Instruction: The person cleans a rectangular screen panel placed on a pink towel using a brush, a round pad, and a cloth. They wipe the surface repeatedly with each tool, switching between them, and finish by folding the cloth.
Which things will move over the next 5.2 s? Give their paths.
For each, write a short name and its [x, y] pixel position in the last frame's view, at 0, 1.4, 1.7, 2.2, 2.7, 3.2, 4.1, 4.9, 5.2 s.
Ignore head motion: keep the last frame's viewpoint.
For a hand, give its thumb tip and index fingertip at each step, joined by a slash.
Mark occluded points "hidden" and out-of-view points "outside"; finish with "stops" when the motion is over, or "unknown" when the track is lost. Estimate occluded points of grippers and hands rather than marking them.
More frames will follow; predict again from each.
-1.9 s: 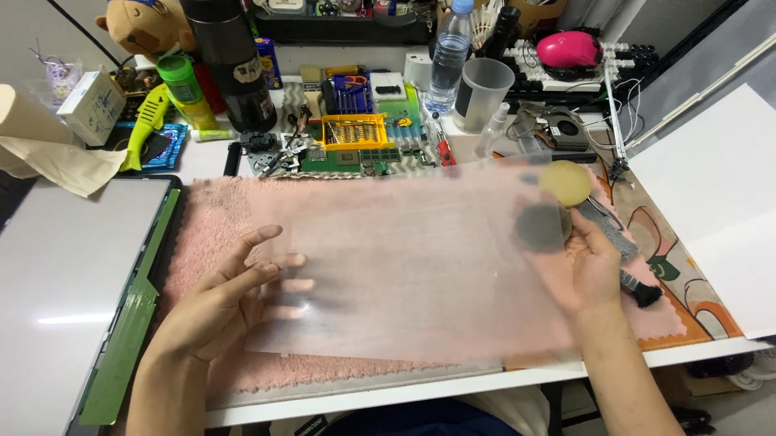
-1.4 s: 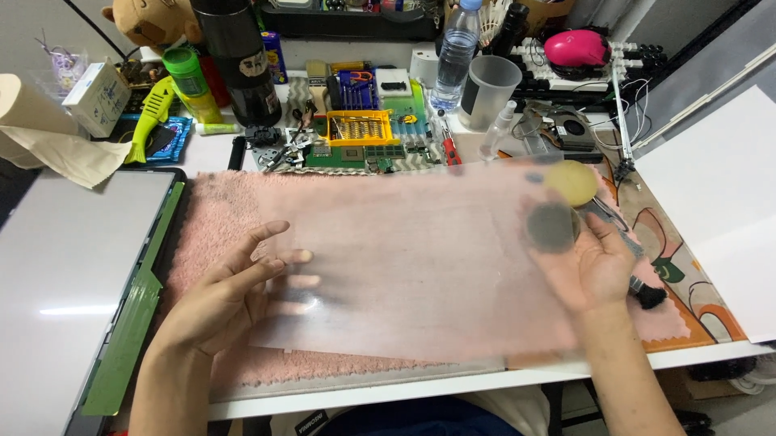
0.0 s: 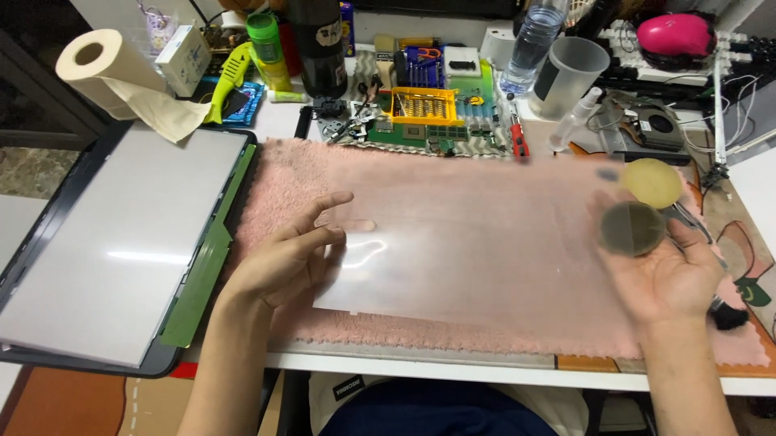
translucent rectangular screen sheet: [475, 248] [463, 249] [453, 247] stops
dark olive round pad: [632, 228] [576, 229] [456, 226] [359, 197] [353, 196] [354, 205] [358, 283] [398, 273] [412, 196]
left hand: [339, 235]/[350, 196] [328, 224]/[336, 202] [338, 247]/[339, 215] [345, 245]/[330, 182] [350, 244]/[329, 172] [345, 247]/[345, 176] [344, 213]/[354, 193] [354, 229]/[361, 205] [381, 229]/[389, 205]
right hand: [675, 222]/[641, 192] [567, 245]/[576, 178] [440, 259]/[443, 196] [357, 222]/[361, 189] [341, 220]/[330, 204] [349, 232]/[330, 211] [355, 314]/[342, 287] [393, 307]/[375, 284] [405, 215]/[394, 200]

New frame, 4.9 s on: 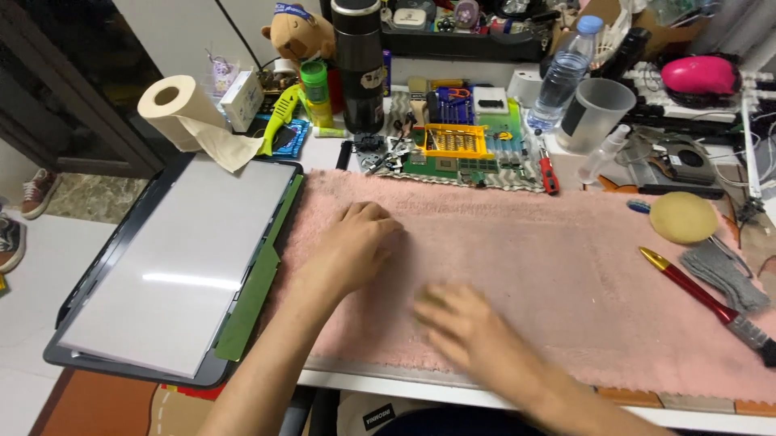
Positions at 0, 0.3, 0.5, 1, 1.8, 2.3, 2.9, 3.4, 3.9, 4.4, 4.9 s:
dark olive round pad: [432, 300] [445, 226] [455, 284] [475, 230] [511, 294] [533, 231] [559, 308] [555, 261] [574, 291] [568, 298] [472, 223]
left hand: [387, 256]/[394, 233] [413, 257]/[421, 235] [419, 250]/[422, 231] [440, 270]/[441, 240] [473, 254]/[473, 236] [492, 259]/[496, 237] [492, 262]/[498, 234] [473, 270]/[494, 239] [494, 264]/[498, 239] [444, 251]/[440, 247] [373, 268]/[358, 258]
right hand: [428, 334]/[409, 311] [438, 245]/[427, 230] [446, 311]/[428, 284] [468, 255]/[457, 239] [503, 321]/[488, 297] [517, 247]/[511, 227] [539, 319]/[537, 284] [538, 264]/[539, 242] [560, 308]/[551, 282] [575, 289]/[552, 264] [460, 251]/[461, 199]

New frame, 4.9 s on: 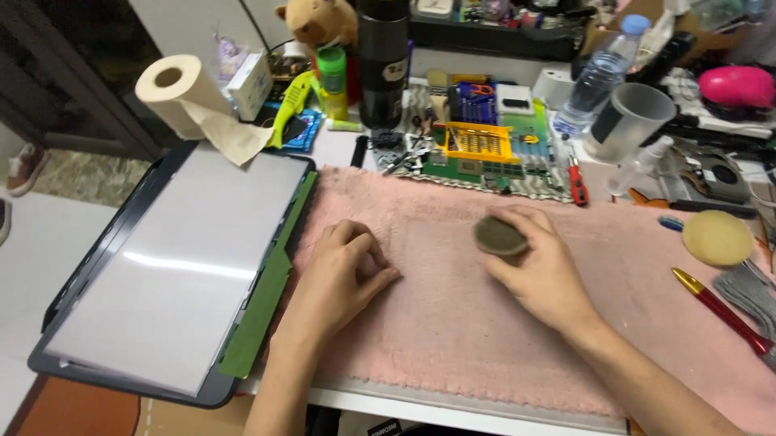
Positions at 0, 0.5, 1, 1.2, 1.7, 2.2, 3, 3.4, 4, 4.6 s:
dark olive round pad: [500, 236] [408, 224] [399, 230] [399, 229] hidden hidden [534, 259] [395, 266] [579, 280] [469, 294]
left hand: [392, 280]/[376, 269] [393, 286]/[379, 257] [410, 284]/[396, 263] [408, 282]/[404, 269] [408, 285]/[397, 279] [408, 287]/[399, 276] [412, 307]/[378, 230] [413, 317]/[393, 196] [414, 329]/[390, 215] [406, 341]/[394, 216]
right hand: [485, 266]/[488, 209] [415, 237]/[390, 214] [396, 256]/[379, 230] [394, 257]/[378, 229] [411, 262]/[394, 233] [490, 266]/[471, 239] [518, 274]/[504, 239] [388, 302]/[378, 286] [577, 312]/[557, 278] [453, 326]/[438, 291]

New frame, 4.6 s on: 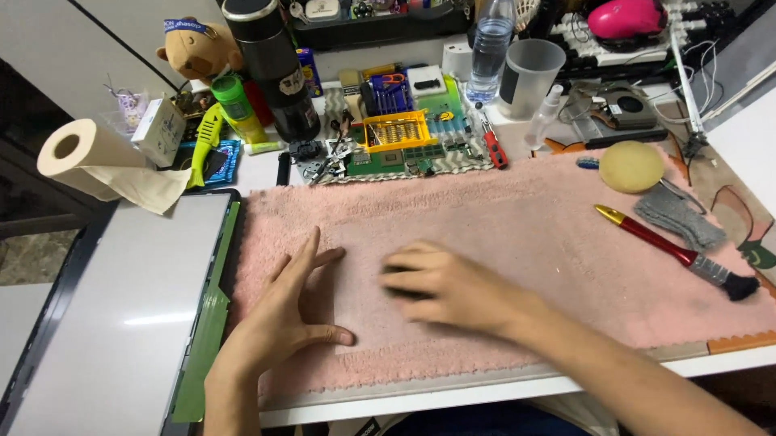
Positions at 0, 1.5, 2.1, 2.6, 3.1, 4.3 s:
dark olive round pad: [406, 282] [401, 317] [589, 259] [617, 254] [547, 263] [340, 239]
left hand: [355, 343]/[319, 226] [343, 287]/[346, 270] [324, 286]/[333, 270] unknown
right hand: [397, 317]/[377, 287] [397, 352]/[383, 326] [600, 277]/[575, 243] [645, 256]/[613, 224] [570, 266]/[548, 234] [341, 259]/[316, 235]

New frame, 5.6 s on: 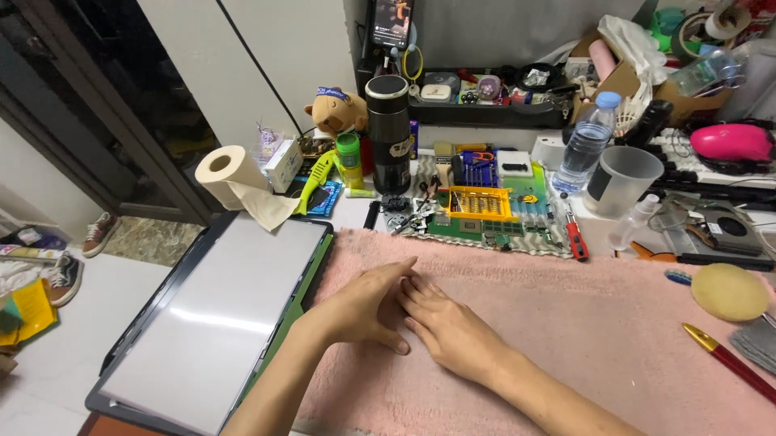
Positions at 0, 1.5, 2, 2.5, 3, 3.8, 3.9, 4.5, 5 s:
dark olive round pad: [410, 291] [450, 307] [438, 313] [462, 380] [471, 303] [495, 293] [496, 299] [537, 339] [546, 376]
left hand: [403, 354]/[414, 260] [416, 312]/[421, 291] [416, 315]/[422, 292] [418, 310]/[437, 289] [443, 314]/[439, 290] [479, 319]/[483, 300] [481, 321]/[481, 300] [484, 323]/[496, 297] [501, 326]/[504, 303]
right hand: [405, 323]/[394, 289] [436, 325]/[422, 297] [432, 332]/[419, 307] [450, 402]/[435, 361] [460, 316]/[450, 295] [485, 313]/[477, 287] [485, 318]/[478, 294] [521, 351]/[516, 314] [537, 396]/[522, 363]

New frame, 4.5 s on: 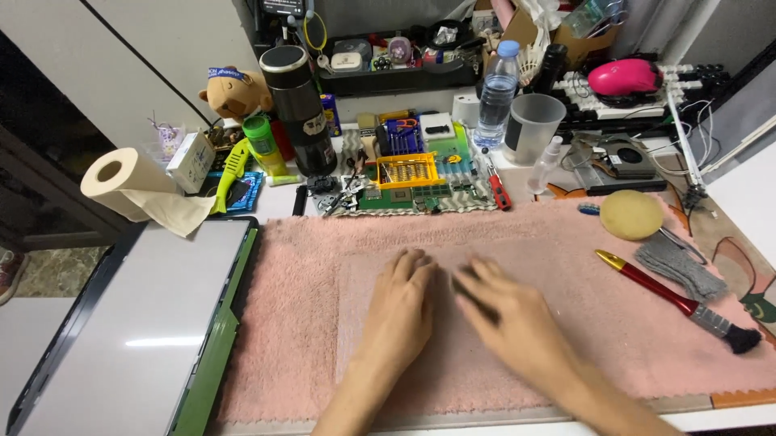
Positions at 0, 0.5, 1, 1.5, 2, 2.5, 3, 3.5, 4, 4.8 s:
translucent rectangular screen sheet: [456, 311] [456, 311] [456, 311] [456, 311] [456, 311] [456, 311] [456, 311] [452, 304] [468, 285] [464, 300]
dark olive round pad: [473, 292] [485, 325] [488, 262] [515, 357] [523, 280] [574, 290] [543, 211] stops
left hand: [423, 288]/[431, 260] [441, 287]/[441, 265] [467, 293]/[467, 273] [469, 299]/[464, 273] [469, 298]/[463, 272] [431, 279]/[433, 271] [347, 287]/[348, 286] [334, 300]/[336, 275] [325, 302]/[336, 275] [332, 314]/[339, 287]
right hand: [458, 307]/[450, 272] [478, 346]/[462, 318] [479, 274]/[470, 252] [515, 378]/[500, 352] [514, 294]/[504, 270] [555, 304]/[557, 267] [532, 224]/[532, 208] [547, 242]/[546, 229] [648, 219]/[654, 210] [659, 257]/[678, 252]

